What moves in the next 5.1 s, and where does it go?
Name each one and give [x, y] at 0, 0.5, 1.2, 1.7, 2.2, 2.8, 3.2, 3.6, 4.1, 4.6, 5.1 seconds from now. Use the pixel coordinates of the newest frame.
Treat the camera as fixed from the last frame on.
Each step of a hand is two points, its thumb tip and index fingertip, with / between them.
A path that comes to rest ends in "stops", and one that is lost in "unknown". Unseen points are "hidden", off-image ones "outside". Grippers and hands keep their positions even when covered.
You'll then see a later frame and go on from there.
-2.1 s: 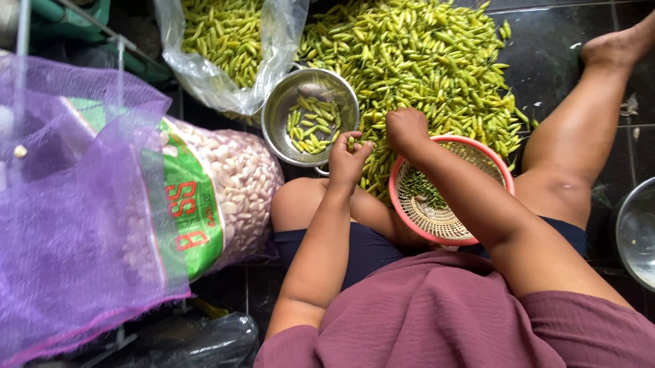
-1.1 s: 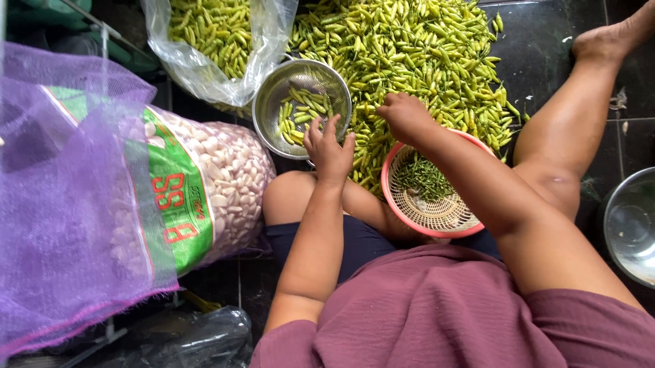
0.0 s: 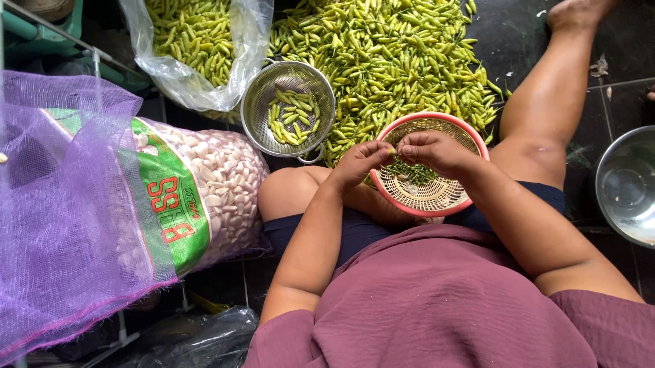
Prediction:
green chili pepper: [392, 151] [409, 166] hidden hidden hidden hidden hidden hidden hidden hidden hidden
small bunch of green chili peppers: hidden hidden hidden hidden [368, 136] [400, 158] [402, 158] [399, 158] [403, 159] [403, 166] [405, 170]
left hand: [388, 150]/[394, 149] [417, 174]/[413, 167] [338, 130]/[329, 110] [350, 136]/[339, 120] [371, 140]/[369, 136] [398, 162]/[396, 155] [405, 163]/[401, 159] [401, 162]/[396, 164] [390, 147]/[390, 153] [403, 153]/[400, 156] [403, 155]/[403, 160]
right hand: [402, 150]/[404, 155] [418, 162]/[418, 155] [403, 131]/[405, 126] [376, 113]/[378, 106] [373, 142]/[375, 143] [406, 150]/[404, 146] [405, 152]/[405, 150] [406, 150]/[406, 147] [405, 144]/[406, 142] [410, 151]/[411, 150] [419, 164]/[414, 156]

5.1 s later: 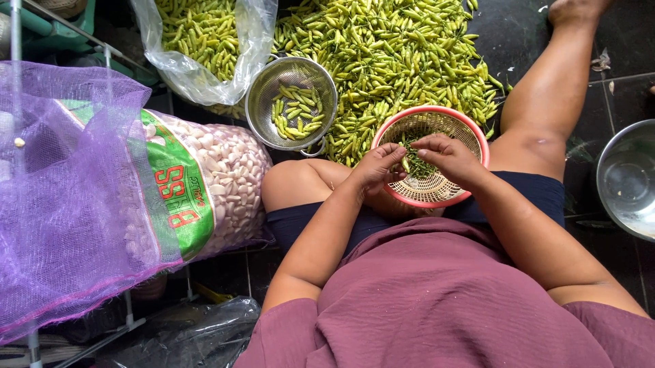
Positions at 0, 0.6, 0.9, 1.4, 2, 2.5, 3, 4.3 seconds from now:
small bunch of green chili peppers: hidden hidden hidden hidden hidden hidden [383, 54] [391, 145]
left hand: [404, 147]/[404, 152] [404, 146]/[401, 146] [406, 152]/[399, 147] [397, 148]/[389, 142] [358, 130]/[344, 116] [363, 129]/[358, 118] [361, 120]/[358, 113] [389, 135]/[396, 126]
right hand: [420, 156]/[415, 148] [410, 154]/[410, 149] [420, 152]/[421, 147] [421, 152]/[426, 151] [386, 103]/[388, 90] [332, 79]/[323, 64] [380, 67]/[379, 60] [395, 153]/[395, 146]

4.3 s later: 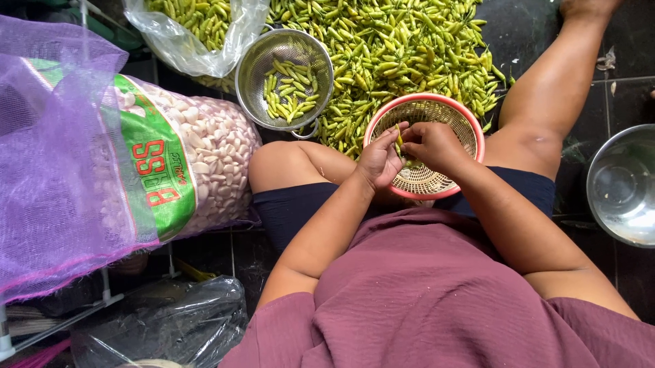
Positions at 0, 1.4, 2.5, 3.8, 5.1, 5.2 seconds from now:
small bunch of green chili peppers: [399, 141] [394, 137] [402, 135] [372, 136] hidden hidden
left hand: [398, 129]/[406, 120] [388, 130]/[389, 125] [405, 135]/[402, 126] [388, 140]/[383, 128] [346, 119]/[336, 106] [361, 122]/[352, 111]
right hand: [404, 150]/[404, 142] [398, 160]/[398, 158] [415, 137]/[416, 134] [400, 142]/[404, 138] [429, 59]/[433, 58] [428, 66]/[428, 63]

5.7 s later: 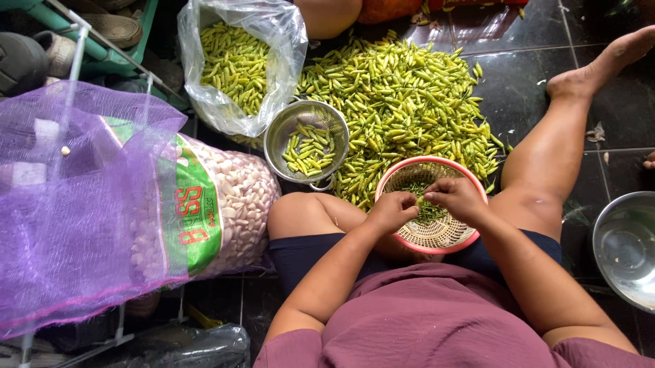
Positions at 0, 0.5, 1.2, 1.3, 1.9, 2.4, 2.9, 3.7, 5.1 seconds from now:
small bunch of green chili peppers: hidden hidden hidden hidden hidden hidden hidden [376, 143] [392, 184]
left hand: [419, 213]/[418, 205] [333, 149]/[315, 135] [394, 170]/[384, 155] [395, 178]/[397, 172] [378, 166]/[383, 165] [401, 181]/[399, 172] [342, 158]/[328, 140] [376, 155]/[363, 142] [412, 185]/[407, 182]
right hand: [428, 199]/[426, 196] [413, 156]/[416, 158] [378, 156]/[381, 156] [394, 170]/[395, 169] [393, 143]/[391, 140] [398, 171]/[401, 173] [422, 187]/[420, 181] [387, 150]/[390, 151] [417, 181]/[419, 178]

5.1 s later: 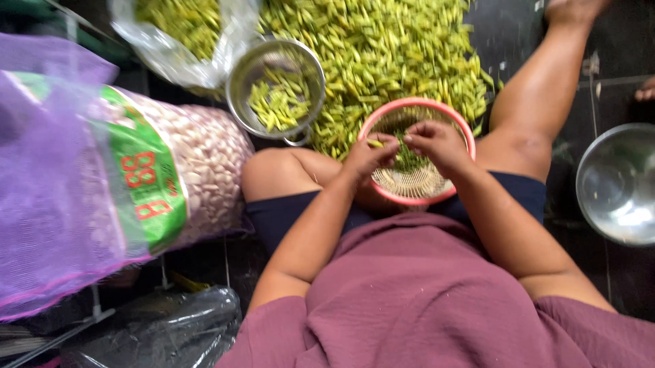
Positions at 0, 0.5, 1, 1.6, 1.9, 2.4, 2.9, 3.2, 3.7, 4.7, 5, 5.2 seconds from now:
small bunch of green chili peppers: [377, 144] [354, 126] [351, 129] [283, 90] hidden hidden hidden hidden hidden hidden hidden hidden
small bunch of green chili peppers: hidden hidden hidden hidden hidden [368, 77] [389, 136] [390, 141] [380, 134] [389, 135] [391, 137] [394, 132]
left hand: [399, 145]/[393, 141] [370, 124]/[361, 117] [349, 114]/[354, 112] [284, 82]/[274, 87] [308, 88]/[305, 84] [338, 106]/[347, 101] [381, 127]/[396, 124] [381, 124]/[397, 126] [401, 141]/[393, 132] [404, 140]/[402, 134] [408, 142]/[408, 135] [409, 144]/[407, 131]
right hand: [404, 140]/[407, 136] [404, 141]/[398, 138] [389, 153]/[394, 153] [364, 99]/[368, 85] [354, 90]/[361, 72] [362, 88]/[368, 78] [402, 137]/[396, 128] [408, 138]/[407, 128] [404, 131]/[405, 133] [411, 143]/[408, 138] [421, 130]/[418, 134] [410, 140]/[411, 124]

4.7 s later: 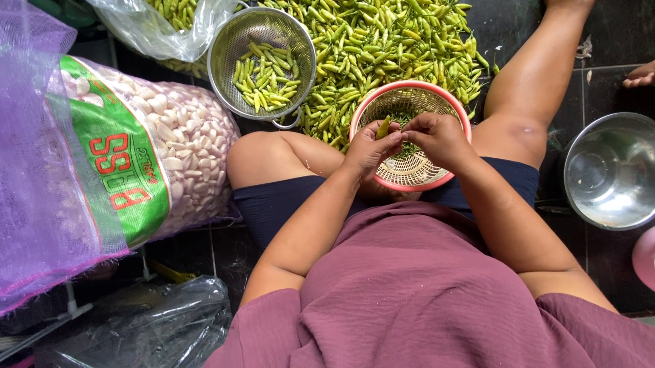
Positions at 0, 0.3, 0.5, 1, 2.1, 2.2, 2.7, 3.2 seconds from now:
small bunch of green chili peppers: [384, 128] [386, 130] [389, 125] [394, 129] [415, 116] [411, 110] [392, 135] [351, 106]
left hand: [399, 134]/[396, 127] [404, 137]/[404, 128] [404, 138]/[402, 124] [407, 145]/[404, 130] [400, 145]/[398, 135] [393, 131]/[394, 131] [386, 128]/[384, 127] [349, 105]/[345, 96]
right hand: [406, 138]/[403, 132] [418, 124]/[415, 129] [406, 134]/[407, 118] [404, 131]/[405, 131] [423, 104]/[419, 99] [408, 122]/[406, 114] [404, 145]/[407, 140] [407, 143]/[402, 147]

